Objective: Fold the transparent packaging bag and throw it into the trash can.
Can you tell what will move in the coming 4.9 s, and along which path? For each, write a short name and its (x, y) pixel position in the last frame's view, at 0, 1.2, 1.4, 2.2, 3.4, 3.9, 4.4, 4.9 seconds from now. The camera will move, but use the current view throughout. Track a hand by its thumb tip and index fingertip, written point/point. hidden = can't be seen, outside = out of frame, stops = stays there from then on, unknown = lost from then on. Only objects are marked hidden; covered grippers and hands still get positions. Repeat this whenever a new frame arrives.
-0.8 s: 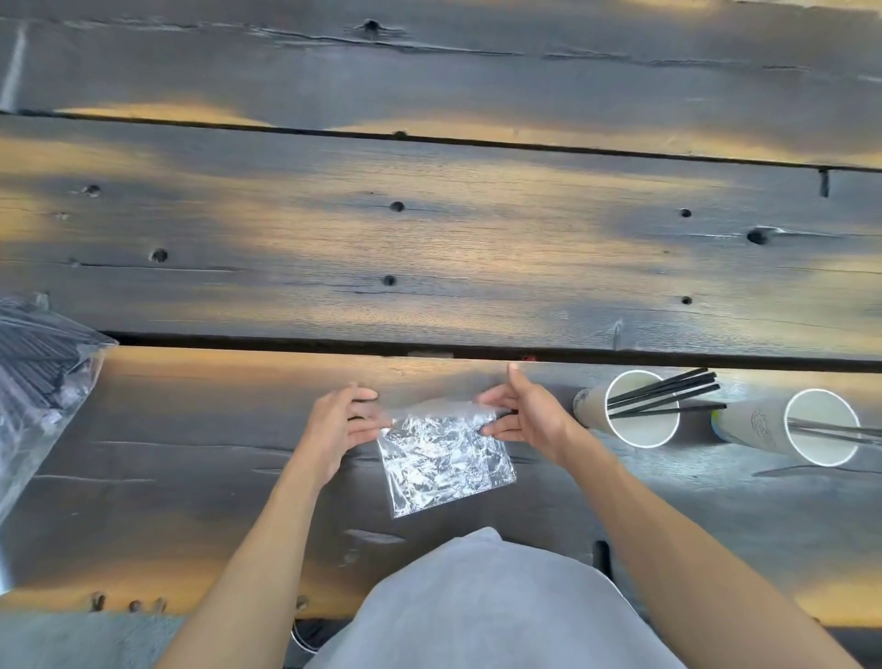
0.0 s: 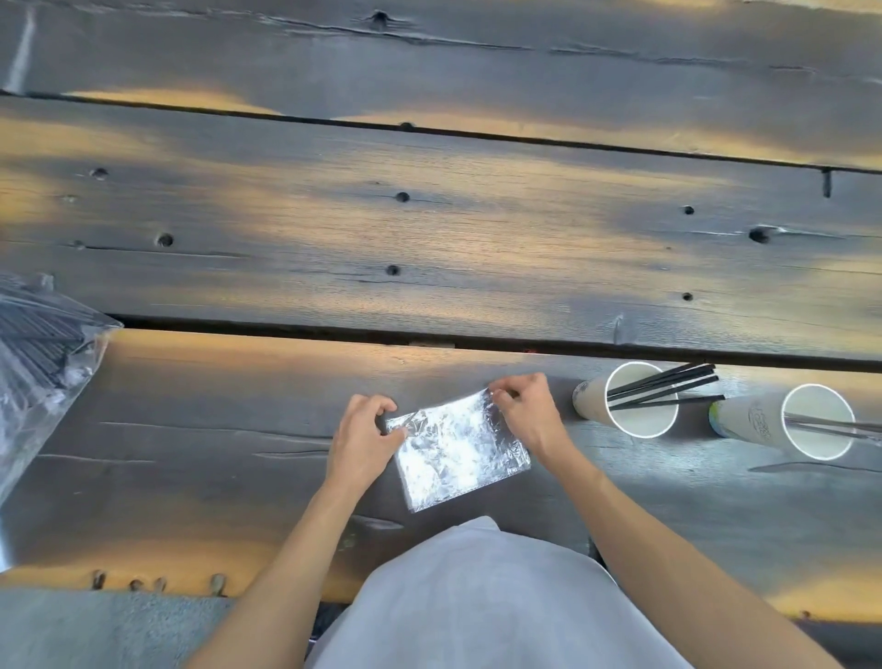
small transparent plastic bag: (459, 450) (468, 441) (461, 448) (459, 443) outside outside (349, 638) (336, 608)
left hand: (408, 429)/(398, 410) (409, 418)/(398, 410) (406, 419)/(395, 411) (391, 426)/(387, 423) outside outside outside (321, 643)/(329, 649)
right hand: (503, 392)/(490, 392) (437, 407)/(428, 406) (497, 393)/(487, 388) (491, 401)/(503, 363) (464, 624)/(468, 628) (411, 667)/outside (388, 606)/(384, 610) (373, 581)/(374, 583)

